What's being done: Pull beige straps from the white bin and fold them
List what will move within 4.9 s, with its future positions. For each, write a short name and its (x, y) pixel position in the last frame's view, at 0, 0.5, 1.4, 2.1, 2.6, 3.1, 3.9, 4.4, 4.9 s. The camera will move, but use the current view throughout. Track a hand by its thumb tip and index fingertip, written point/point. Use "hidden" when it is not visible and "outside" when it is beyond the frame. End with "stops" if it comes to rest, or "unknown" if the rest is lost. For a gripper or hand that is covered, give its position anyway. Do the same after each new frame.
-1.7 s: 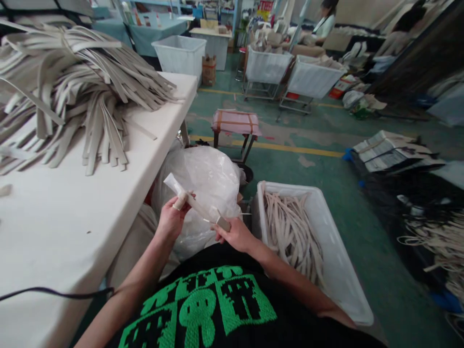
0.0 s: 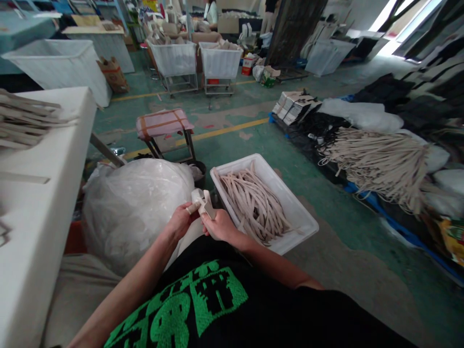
beige fabric strap: (202, 202) (200, 200) (199, 217) (207, 201) (188, 222) (175, 208) (179, 196) (192, 203) (195, 203)
left hand: (204, 204)/(201, 210) (200, 204)/(195, 213) (196, 203)/(195, 210) (193, 203)/(206, 214) (147, 177)/(153, 171) (166, 197)/(191, 200) (183, 212)/(180, 226) (188, 237)/(183, 244) (194, 210)/(191, 221)
right hand: (199, 212)/(201, 224) (195, 212)/(195, 221) (198, 203)/(196, 210) (196, 208)/(193, 211) (220, 247)/(227, 253) (169, 218)/(177, 224) (169, 194)/(180, 196) (194, 180)/(201, 185) (193, 183)/(198, 190)

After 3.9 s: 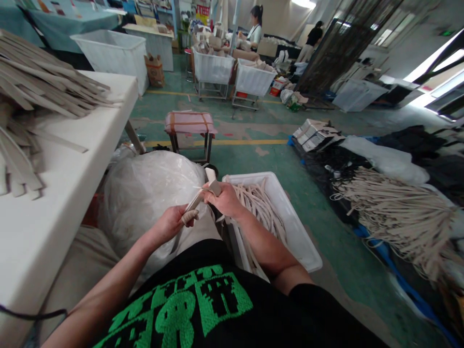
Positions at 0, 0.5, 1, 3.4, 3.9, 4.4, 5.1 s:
beige fabric strap: (199, 196) (210, 207) (214, 207) hidden hidden hidden hidden
beige fabric strap: hidden hidden hidden (184, 216) (188, 214) (169, 206) (158, 196)
left hand: (200, 213)/(193, 225) (198, 239)/(189, 244) (212, 214)/(205, 223) (159, 227)/(156, 230) (165, 220)/(163, 227) (163, 220)/(159, 242) (167, 232)/(172, 233)
right hand: (194, 192)/(200, 196) (221, 185)/(223, 191) (220, 188)/(220, 195) (183, 222)/(185, 229) (185, 219)/(186, 226) (168, 212)/(169, 219) (156, 201)/(156, 206)

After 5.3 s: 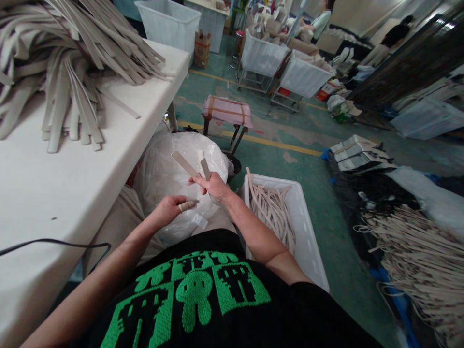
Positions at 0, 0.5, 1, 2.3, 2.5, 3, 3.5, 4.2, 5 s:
beige fabric strap: (192, 172) (217, 173) (210, 200) (230, 193) (239, 198) (257, 199) (240, 202) (234, 205) (230, 203)
left hand: (196, 206)/(196, 208) (197, 182)/(194, 189) (196, 179)/(197, 182) (232, 174)/(226, 181) (244, 182)/(236, 189) (267, 195)/(261, 198) unknown
right hand: (189, 178)/(188, 183) (211, 179)/(208, 192) (211, 212)/(211, 220) (228, 199)/(221, 208) (235, 201)/(227, 210) (250, 214)/(239, 220) (237, 212)/(231, 221) (221, 209)/(217, 219) (217, 210)/(213, 222)

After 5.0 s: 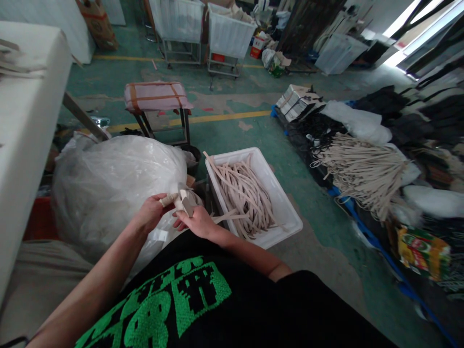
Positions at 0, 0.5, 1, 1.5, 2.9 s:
beige fabric strap: (184, 201) (183, 199) (180, 202) (183, 210) (162, 201)
left hand: (180, 197)/(176, 201) (181, 197)/(177, 199) (174, 187)/(171, 190) (183, 200)/(185, 207) (161, 197)/(183, 190)
right hand: (174, 214)/(176, 227) (173, 209)/(175, 219) (173, 215)/(177, 225) (180, 196)/(176, 192) (158, 218)/(168, 225)

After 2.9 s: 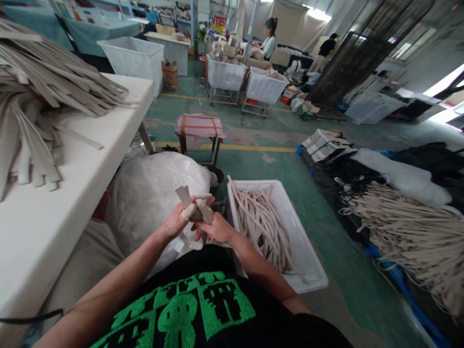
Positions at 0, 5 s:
left hand: (199, 205)/(212, 205) (166, 231)/(163, 235)
right hand: (187, 225)/(191, 234) (257, 244)/(261, 244)

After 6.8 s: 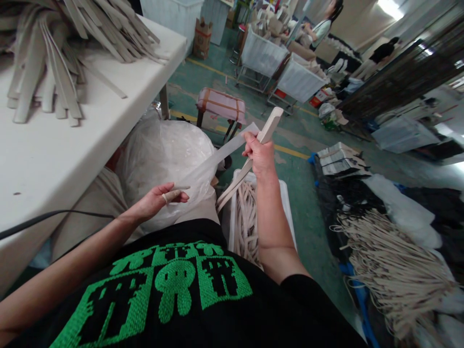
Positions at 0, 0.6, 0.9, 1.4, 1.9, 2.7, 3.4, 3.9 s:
beige fabric strap: (254, 155) (261, 148) (259, 146) (221, 172) (195, 194) (202, 202) (206, 195) (224, 195)
left hand: (184, 193)/(183, 197) (177, 204)/(176, 210) (178, 212)/(175, 218) (179, 180)/(174, 185) (195, 190)/(192, 200) (178, 177)/(182, 177) (201, 183)/(201, 187) (228, 188)/(223, 195)
right hand: (242, 127)/(243, 138) (263, 116)/(263, 130) (262, 113)/(262, 126) (206, 166)/(211, 170) (180, 203)/(184, 208) (204, 210)/(202, 220) (202, 200)/(197, 210) (218, 197)/(209, 212)

